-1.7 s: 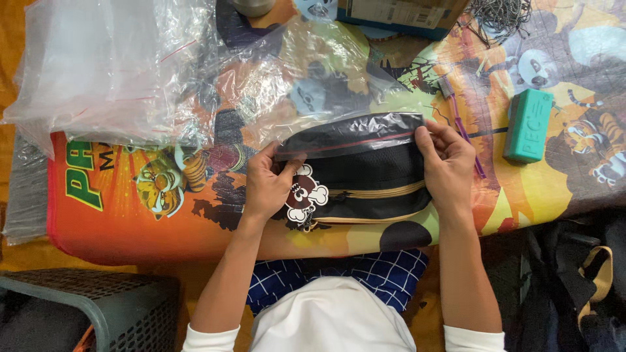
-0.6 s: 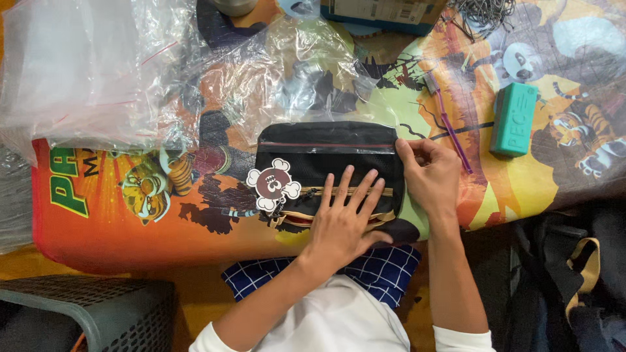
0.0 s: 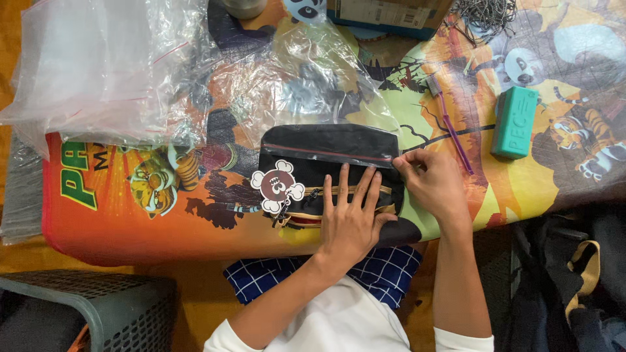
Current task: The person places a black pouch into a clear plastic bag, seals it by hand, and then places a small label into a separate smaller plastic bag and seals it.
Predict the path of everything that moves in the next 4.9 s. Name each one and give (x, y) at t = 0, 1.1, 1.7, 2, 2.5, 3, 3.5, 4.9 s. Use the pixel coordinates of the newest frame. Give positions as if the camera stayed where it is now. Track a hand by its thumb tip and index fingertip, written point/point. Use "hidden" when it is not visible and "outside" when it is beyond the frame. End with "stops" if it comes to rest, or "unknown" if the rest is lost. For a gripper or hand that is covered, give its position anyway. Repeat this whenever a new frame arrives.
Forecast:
black pouch with tan zippers and skull tag: (331, 174) (343, 172) (335, 170) (334, 168) (330, 164) (330, 155) (341, 136) (312, 147)
clear zip bag with red seal line: (311, 96) (313, 96) (305, 96) (302, 93) (291, 87) (287, 95) (304, 89) (296, 90)
left hand: (399, 216)/(381, 172) (282, 156)/(275, 142) (267, 142)/(268, 130) (263, 148)/(277, 132) (257, 155)/(261, 168) (287, 197)/(290, 190) (318, 216)/(314, 222) (369, 176)/(370, 142)
right hand: (399, 163)/(399, 167) (310, 151)/(295, 147) (281, 240)/(271, 195) (309, 201)/(285, 178) (320, 191)/(307, 176) (301, 176)/(291, 164) (310, 155)/(295, 136) (377, 123)/(377, 125)

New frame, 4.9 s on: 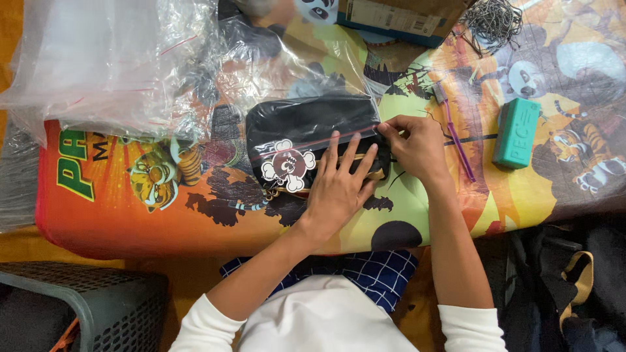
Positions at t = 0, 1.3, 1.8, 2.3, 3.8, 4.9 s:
black pouch with tan zippers and skull tag: (317, 147) (310, 142) (309, 138) (306, 134) (317, 122) (316, 107)
clear zip bag with red seal line: (303, 90) (304, 85) (305, 85) (306, 83) (304, 77) (299, 70)
left hand: (373, 179)/(375, 145) (347, 143)/(355, 130) (357, 144)/(362, 145) (331, 161)/(344, 139) (304, 156)/(290, 132) (267, 136)/(277, 157)
right hand: (382, 127)/(381, 128) (369, 157)/(372, 138) (365, 148)/(368, 137) (366, 146)/(366, 151) (385, 141)/(385, 136) (324, 157)/(306, 113)

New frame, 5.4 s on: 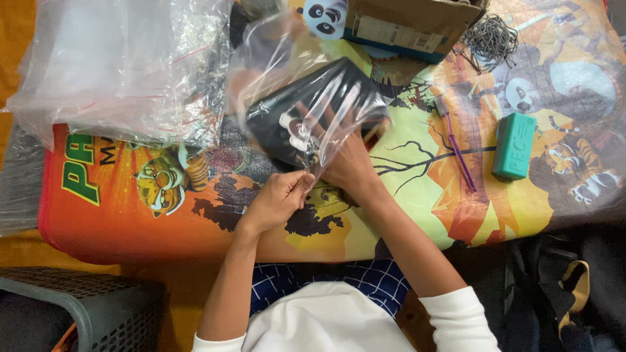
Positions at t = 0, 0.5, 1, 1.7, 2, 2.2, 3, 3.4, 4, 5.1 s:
black pouch with tan zippers and skull tag: (318, 115) (323, 121) (324, 132) (317, 121) (363, 117) (349, 115) (340, 120) (340, 122) (334, 119) (342, 117)
clear zip bag with red seal line: (305, 96) (317, 101) (314, 110) (322, 121) (361, 129) (348, 126) (344, 132) (352, 135) (344, 135) (341, 128)
left hand: (313, 174)/(303, 201) (333, 197)/(306, 151) (317, 184)/(322, 193) (322, 205)/(335, 209) (308, 193)/(284, 156) (297, 174)/(286, 136) (307, 79)/(301, 79) (309, 86)/(295, 61) (347, 156)/(344, 95) (303, 117)/(261, 79)
right hand: (302, 160)/(286, 121) (320, 168)/(356, 116) (297, 158)/(286, 125) (296, 142)/(290, 100) (331, 137)/(331, 97) (339, 148)/(300, 106) (324, 156)/(293, 133) (344, 147)/(354, 102) (332, 149)/(363, 87) (334, 186)/(356, 147)

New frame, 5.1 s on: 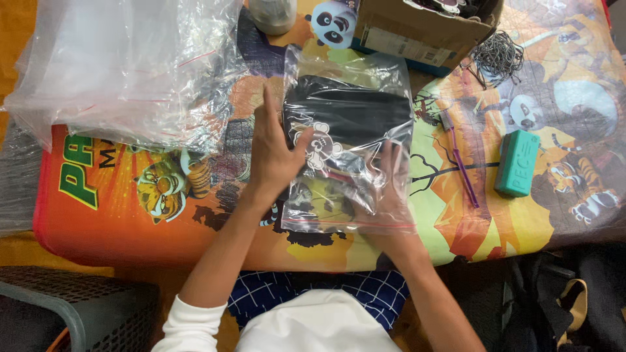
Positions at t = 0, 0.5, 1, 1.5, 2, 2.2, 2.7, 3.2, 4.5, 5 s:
black pouch with tan zippers and skull tag: (347, 127) (349, 131) (356, 102) (362, 106) (364, 104) (361, 103) (357, 106) (357, 107) (347, 117) (347, 117)
clear zip bag with red seal line: (347, 140) (346, 143) (347, 140) (344, 147) (347, 144) (349, 145) (344, 146) (350, 146) (345, 158) (347, 161)
left hand: (308, 127)/(267, 87) (355, 240)/(374, 212) (358, 138)/(374, 135) (381, 156)/(386, 118) (355, 245)/(358, 209) (352, 207)/(358, 186) (347, 123)/(344, 85) (334, 164)/(333, 105) (318, 204)/(278, 127) (308, 259)/(321, 220)
right hand: (337, 196)/(361, 160) (402, 221)/(424, 208) (393, 224)/(385, 217) (390, 240)/(391, 209) (349, 149)/(370, 111) (346, 148)/(367, 111) (341, 140)/(377, 94) (361, 153)/(369, 115) (373, 188)/(393, 142) (349, 255)/(351, 209)

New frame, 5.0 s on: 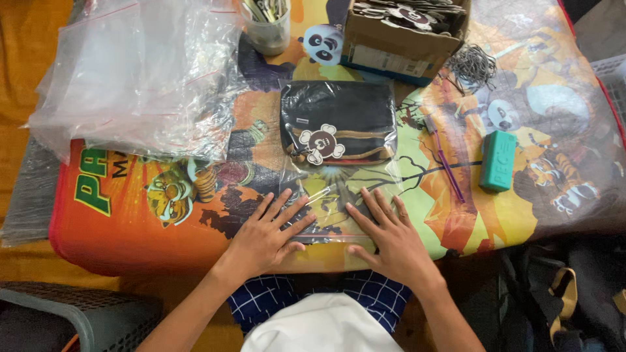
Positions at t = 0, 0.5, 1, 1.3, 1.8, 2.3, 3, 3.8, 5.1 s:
black pouch with tan zippers and skull tag: (337, 122) (338, 120) (337, 130) (349, 161) (336, 179) (335, 179) (335, 178) (329, 131) (304, 125)
clear zip bag with red seal line: (339, 161) (338, 156) (335, 164) (348, 190) (336, 176) (333, 176) (332, 166) (340, 183) (322, 166)
left hand: (307, 253)/(318, 216) (298, 161)/(282, 153) (300, 161)/(276, 128) (292, 171)/(277, 122) (287, 162)/(262, 118) (289, 182)/(268, 158) (307, 205)/(231, 142) (281, 168)/(288, 172) (312, 153)/(303, 118)
right hand: (346, 249)/(345, 205) (387, 153)/(398, 145) (381, 160)/(409, 128) (421, 164)/(456, 135) (383, 163)/(406, 130) (385, 174)/(401, 149) (405, 173)/(441, 124) (378, 143)/(389, 134) (303, 132)/(299, 104)

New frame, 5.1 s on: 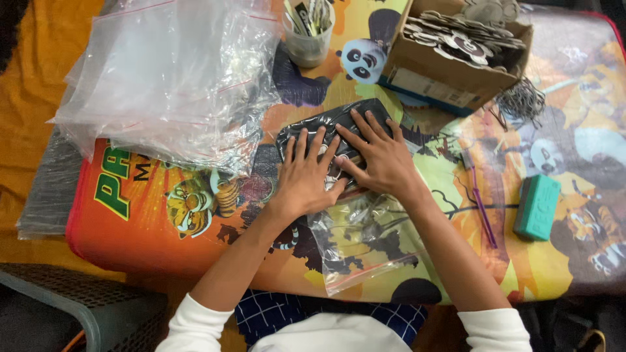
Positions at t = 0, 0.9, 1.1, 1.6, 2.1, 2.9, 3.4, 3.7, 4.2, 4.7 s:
clear zip bag with red seal line: (352, 196) (358, 193) (358, 193) (358, 193) (358, 183) (364, 189) (366, 189) (364, 193) (365, 188) (341, 178)
small black label with white lettering: hidden outside (332, 10) (423, 206) (444, 292) (391, 206) (362, 158) (363, 169) (364, 173) (352, 169)
left hand: (343, 181)/(337, 142) (308, 7)/(306, 9) (317, 10)/(315, 11) (400, 213)/(403, 195) (365, 268)/(367, 269) (399, 279)/(408, 273) (410, 287)/(421, 280) (366, 265)/(350, 242) (361, 313)/(392, 287) (287, 252)/(308, 251)
right hand: (337, 159)/(336, 129) (334, 10)/outside (341, 19)/outside (432, 212)/(430, 207) (441, 289)/(449, 286) (392, 269)/(389, 247) (356, 189)/(344, 150) (364, 208)/(356, 188) (484, 253)/(482, 258) (398, 274)/(403, 271)

